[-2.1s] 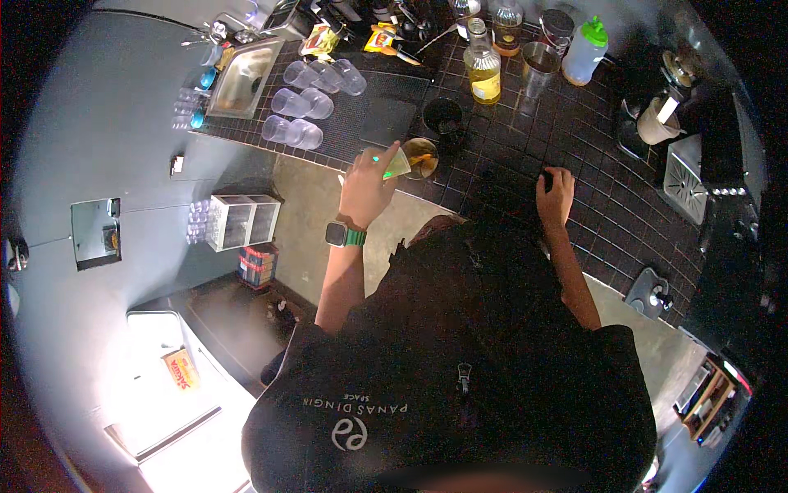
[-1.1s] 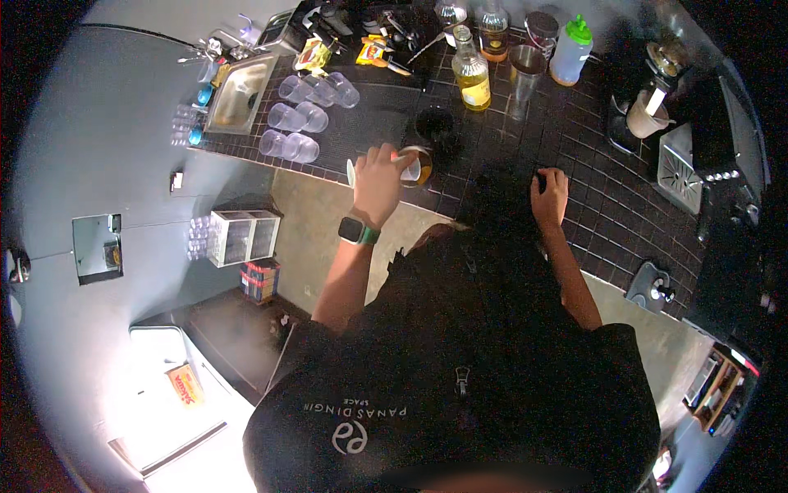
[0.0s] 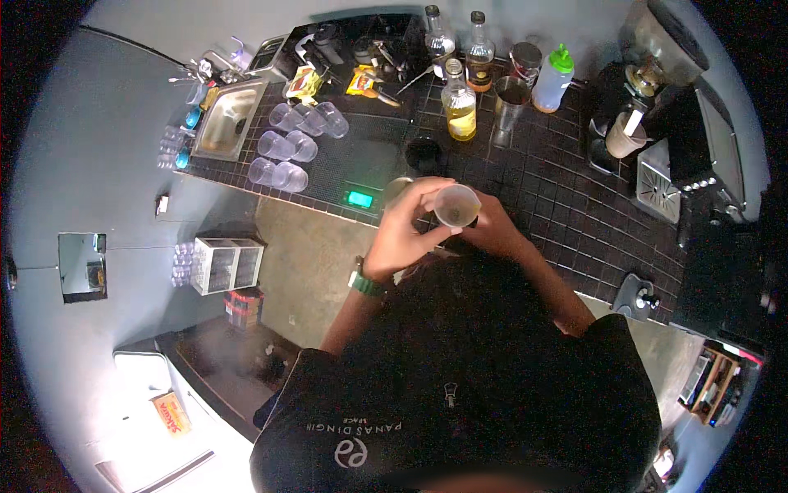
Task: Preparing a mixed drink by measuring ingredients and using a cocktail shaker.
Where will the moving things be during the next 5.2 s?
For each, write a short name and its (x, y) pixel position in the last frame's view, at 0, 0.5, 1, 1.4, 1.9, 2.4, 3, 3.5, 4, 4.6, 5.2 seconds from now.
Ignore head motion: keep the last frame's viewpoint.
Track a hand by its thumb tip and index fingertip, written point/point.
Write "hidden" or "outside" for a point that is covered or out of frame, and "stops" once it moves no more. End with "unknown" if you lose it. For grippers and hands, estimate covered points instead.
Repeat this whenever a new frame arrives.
clear plastic measuring cylinder: (451, 210) (535, 158) stops
dark red syrup bottle: (440, 44) (440, 44) (440, 44) (440, 44) (440, 44) outside (387, 2) hidden hidden hidden (564, 229)
black screw cap of dark syrup bottle: (432, 10) (432, 10) (432, 10) (432, 10) (432, 10) outside hidden (416, 274) (486, 281) (504, 264) (495, 185)
left hand: (456, 231)/(449, 179) (382, 239)/(379, 223) (376, 243)/(375, 232) (358, 230)/(356, 217) (347, 215)/(343, 205) (335, 210)/(330, 200) (327, 184)/(318, 164) (418, 296)/(449, 268) (500, 306)/(517, 261) (524, 278)/(520, 245) (497, 201)/(492, 179)
right hand: (447, 238)/(444, 196) (520, 166)/(530, 158) (521, 169)/(543, 160) (483, 171)/(489, 171) (433, 21)/outside outside outside (446, 267)/(436, 246) (477, 250)/(467, 236) (490, 264)/(491, 238) (548, 226)/(557, 217)

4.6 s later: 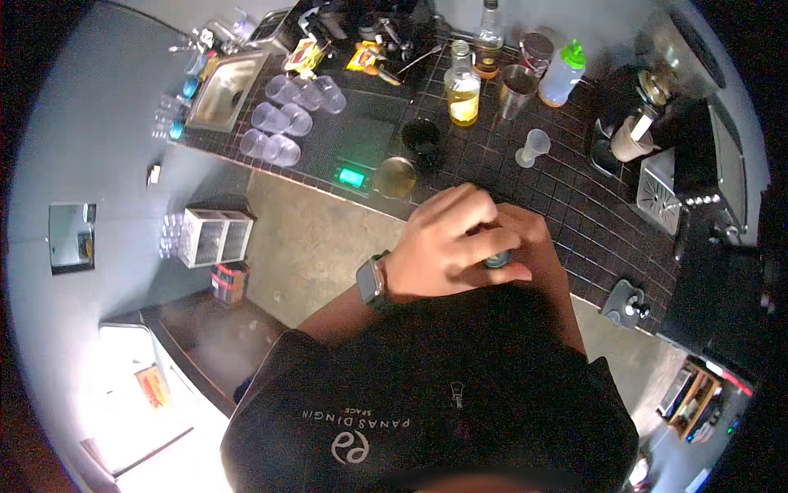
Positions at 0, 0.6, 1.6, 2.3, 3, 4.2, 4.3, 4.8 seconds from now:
clear plastic measuring cylinder: (533, 148) (533, 148) (521, 136) (447, 144) (414, 134) (419, 148) (423, 147) (421, 156)
dark red syrup bottle: hidden (560, 228) (599, 190) (553, 63) (518, 25) (525, 40) (526, 41) (535, 49)
black screw cap of dark syrup bottle: (496, 258) (489, 175) hidden hidden hidden hidden hidden hidden
left hand: (515, 274)/(515, 239) (492, 191)/(489, 168) (531, 153)/(535, 116) (406, 156)/(433, 79) (358, 168)/(367, 69) (363, 183)/(370, 71) (370, 182)/(383, 76) unknown
right hand: (480, 255)/(483, 228) (543, 223)/(553, 214) (587, 172)/(596, 164) (546, 61)/(538, 27) (531, 35)/outside (541, 43)/outside (542, 45)/outside (559, 45)/(532, 11)

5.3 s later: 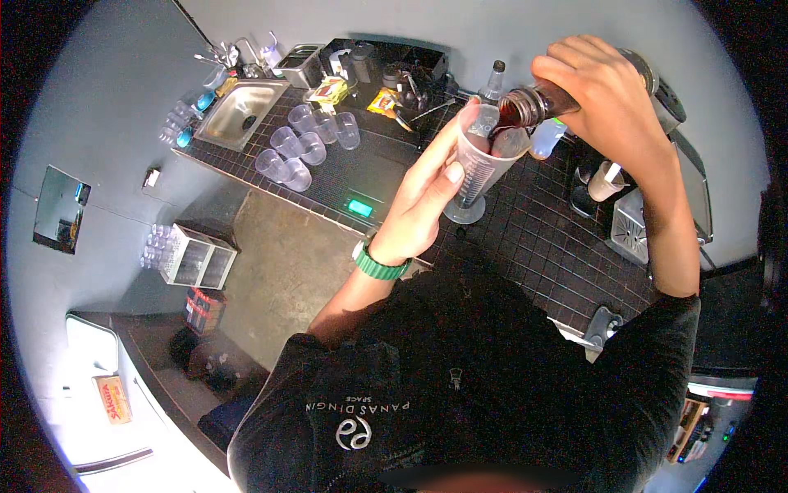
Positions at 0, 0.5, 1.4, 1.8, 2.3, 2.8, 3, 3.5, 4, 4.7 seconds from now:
clear plastic measuring cylinder: (459, 172) (454, 179) (364, 201) (379, 209) (380, 204) (386, 201) (387, 202) (393, 198) (490, 188) (485, 183)
dark red syrup bottle: (558, 96) (534, 175) (546, 205) stops
right hand: (562, 94)/(552, 75) (518, 158)/(527, 149) (542, 188)/(549, 186) stops

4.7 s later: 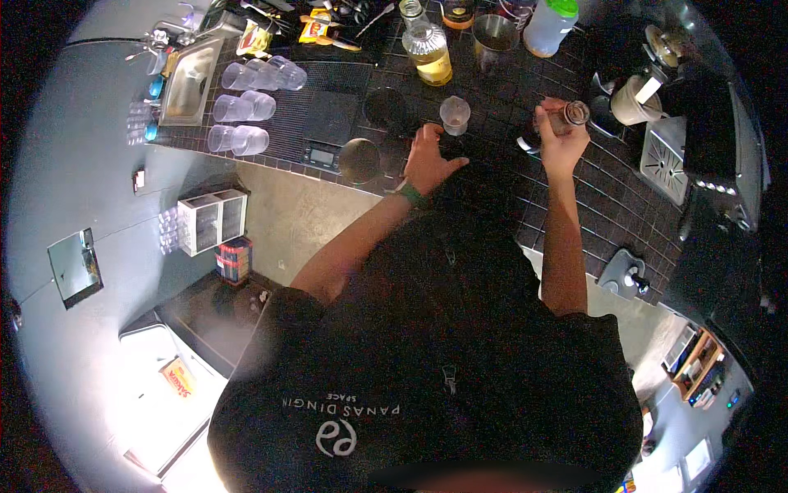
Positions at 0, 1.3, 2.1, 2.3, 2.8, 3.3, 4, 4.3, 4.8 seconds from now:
dark red syrup bottle: (549, 129) (471, 174) (473, 176) (476, 175) (475, 171) (541, 177) (540, 169) (539, 164) (543, 154)
black screw cap of dark syrup bottle: hidden (473, 187) (479, 193) (483, 185) (477, 179) (573, 166) (569, 155) (568, 149) (575, 138)
black screw cap of yellow syrup bottle: hidden hidden hidden hidden hidden hidden (379, 34) outside (410, 7)
left hand: (463, 160)/(438, 128) (478, 193)/(474, 173) (475, 196)/(478, 144) (478, 187)/(477, 129) (478, 182)/(486, 155) (452, 179)/(449, 149) (405, 39)/(395, 21) (410, 12)/(391, 5) (416, 19)/(404, 8)
right hand: (538, 108)/(548, 105) (451, 170)/(461, 149) (458, 167)/(458, 148) (456, 165)/(458, 147) (457, 166)/(467, 142) (532, 156)/(542, 152) (533, 148)/(542, 143) (533, 144)/(539, 139) (536, 134)/(545, 129)

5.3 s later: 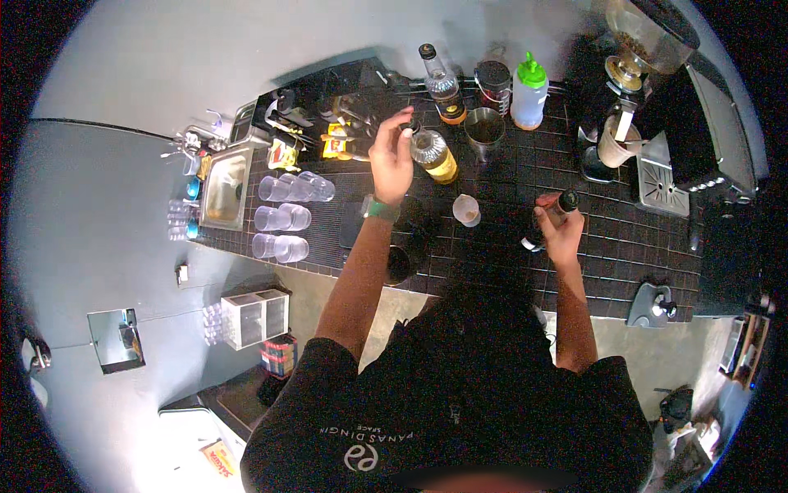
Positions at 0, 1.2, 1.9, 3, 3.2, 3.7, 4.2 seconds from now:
left hand: (409, 129)/(406, 115) (417, 132)/(403, 122) (417, 131)/(407, 119) (411, 134)/(406, 114) (407, 132)/(407, 111) (408, 129)/(410, 112) (406, 128)/(385, 99)

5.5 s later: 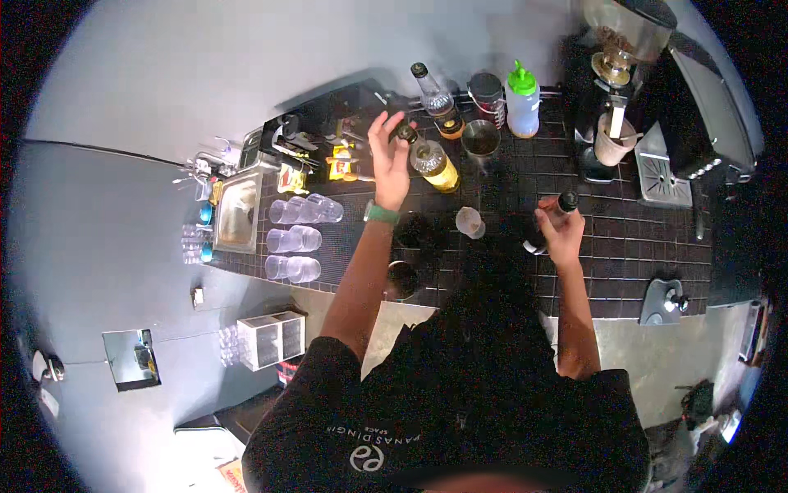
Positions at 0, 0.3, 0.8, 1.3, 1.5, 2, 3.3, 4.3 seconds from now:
dark red syrup bottle: (548, 227) (546, 229) (541, 233) (545, 225) (540, 160) (422, 74) (421, 104) (421, 103)
black screw cap of dark syrup bottle: (568, 201) (563, 203) (563, 214) (585, 207) (603, 119) outside (417, 72) (407, 62)
yellow syrup bottle: (432, 164) (432, 164) (432, 164) (428, 163) (425, 160) (398, 123) (395, 114) (392, 108)
black screw cap of yellow syrup bottle: (405, 133) (407, 130) (418, 128) (425, 129) (422, 125) (383, 89) (384, 82) (379, 74)
left hand: (416, 141)/(384, 114) (409, 134)/(389, 111) (428, 132)/(393, 104) (427, 133)/(408, 120) (423, 131)/(409, 118) (390, 90)/(366, 72) (394, 89)/(373, 62) (346, 345)/(347, 343)
right hand: (539, 211)/(546, 202) (534, 212)/(544, 204) (534, 217)/(541, 211) (547, 213)/(555, 200) (546, 145)/(547, 125) (417, 52)/(414, 36) (408, 93)/(421, 79) (402, 77)/(407, 68)

